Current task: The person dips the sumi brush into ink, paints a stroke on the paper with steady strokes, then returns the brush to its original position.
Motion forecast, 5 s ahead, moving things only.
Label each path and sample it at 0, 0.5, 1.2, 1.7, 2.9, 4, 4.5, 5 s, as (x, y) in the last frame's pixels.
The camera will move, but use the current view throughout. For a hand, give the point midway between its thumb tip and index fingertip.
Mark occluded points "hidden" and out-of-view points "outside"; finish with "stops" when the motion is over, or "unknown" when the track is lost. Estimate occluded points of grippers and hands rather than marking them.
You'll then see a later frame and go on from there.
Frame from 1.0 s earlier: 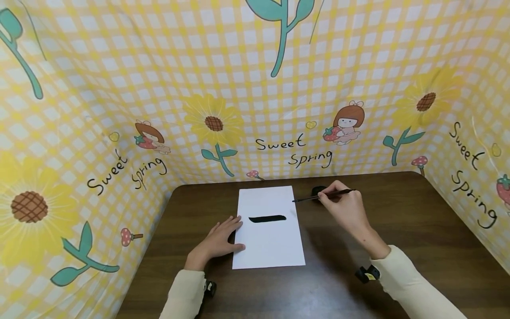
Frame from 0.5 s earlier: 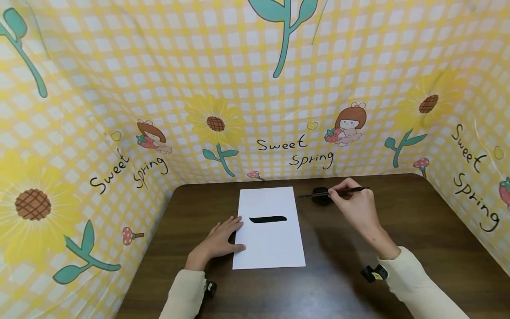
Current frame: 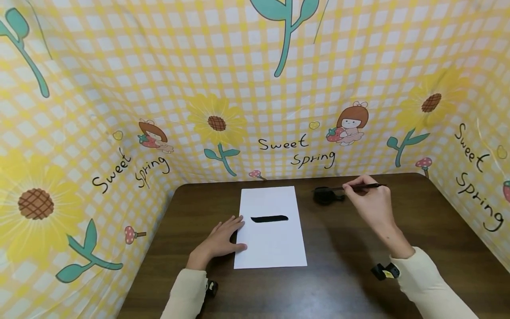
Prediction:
black sumi brush: (349, 187) (362, 184) (367, 185) (363, 186) (343, 206) (338, 215) (336, 218) (335, 219)
right hand: (336, 185) (348, 181) (351, 183) (348, 186) (331, 208) (326, 218) stops

